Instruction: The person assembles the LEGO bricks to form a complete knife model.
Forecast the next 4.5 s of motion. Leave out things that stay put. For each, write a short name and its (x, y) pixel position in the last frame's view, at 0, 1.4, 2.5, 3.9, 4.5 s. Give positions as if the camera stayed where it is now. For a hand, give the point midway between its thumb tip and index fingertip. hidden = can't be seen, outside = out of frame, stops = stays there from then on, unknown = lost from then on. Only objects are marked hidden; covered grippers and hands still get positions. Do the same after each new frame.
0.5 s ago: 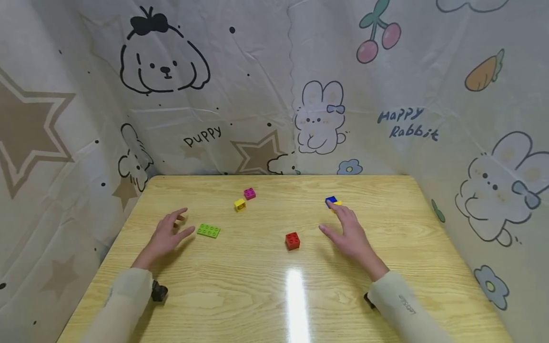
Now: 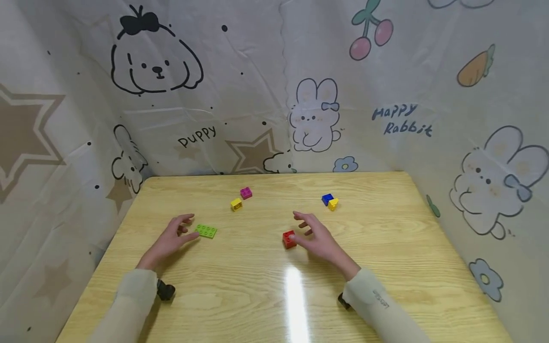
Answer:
lime green flat LEGO plate: (205, 231) (205, 231) (208, 229) (227, 224) (250, 230)
left hand: (198, 222) (202, 227) (202, 229) (221, 225) (243, 230)
right hand: (291, 222) (287, 236) stops

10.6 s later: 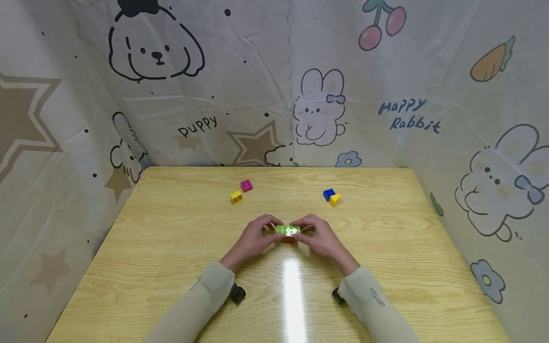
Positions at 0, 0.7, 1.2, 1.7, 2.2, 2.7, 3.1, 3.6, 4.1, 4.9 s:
left hand: (283, 228) (283, 229) (284, 229) (283, 229) (283, 229) (283, 229) (283, 229) (271, 215) (245, 193) (239, 192)

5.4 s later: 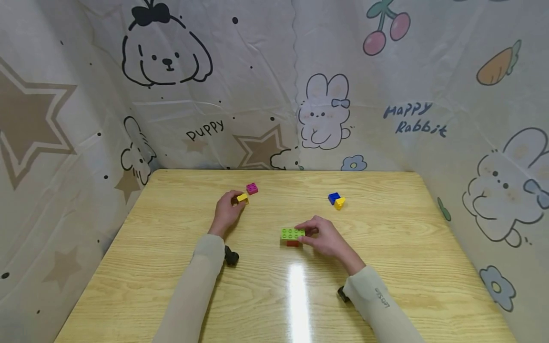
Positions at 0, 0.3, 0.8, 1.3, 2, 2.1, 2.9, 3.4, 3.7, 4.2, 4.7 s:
yellow square LEGO brick: (243, 197) (244, 197) (245, 198) (246, 201) (251, 201) (254, 201) (266, 209) (275, 218) (281, 222) (285, 225) (286, 225)
left hand: (244, 197) (246, 196) (248, 196) (245, 195) (251, 196) (253, 196) (267, 205) (277, 213) (282, 218) (285, 221) (286, 222)

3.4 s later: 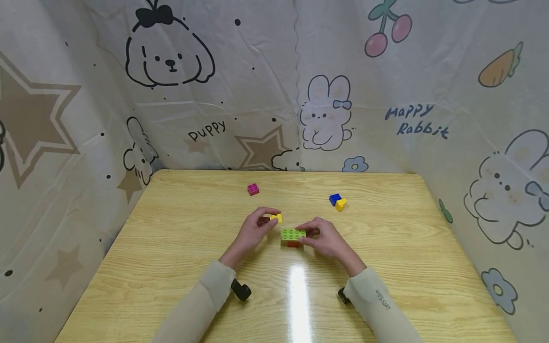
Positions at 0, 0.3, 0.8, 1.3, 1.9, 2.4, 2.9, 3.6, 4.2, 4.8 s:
yellow square LEGO brick: (276, 218) (282, 222) (286, 225) (288, 226) (289, 228) stops
left hand: (278, 214) (283, 218) (286, 222) (287, 223) (290, 224) (289, 225) (290, 227) (292, 229) stops

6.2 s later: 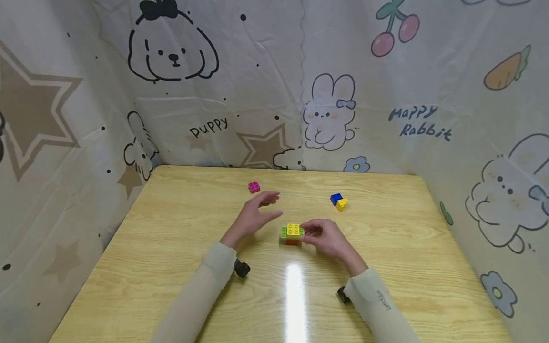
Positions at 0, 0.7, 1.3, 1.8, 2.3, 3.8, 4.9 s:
magenta square LEGO brick: (254, 187) (254, 187) (254, 187) (254, 187) (257, 187) (292, 213) (294, 227)
left hand: (280, 202) (257, 182) (253, 186) (254, 186) (258, 187) (290, 212) (294, 226)

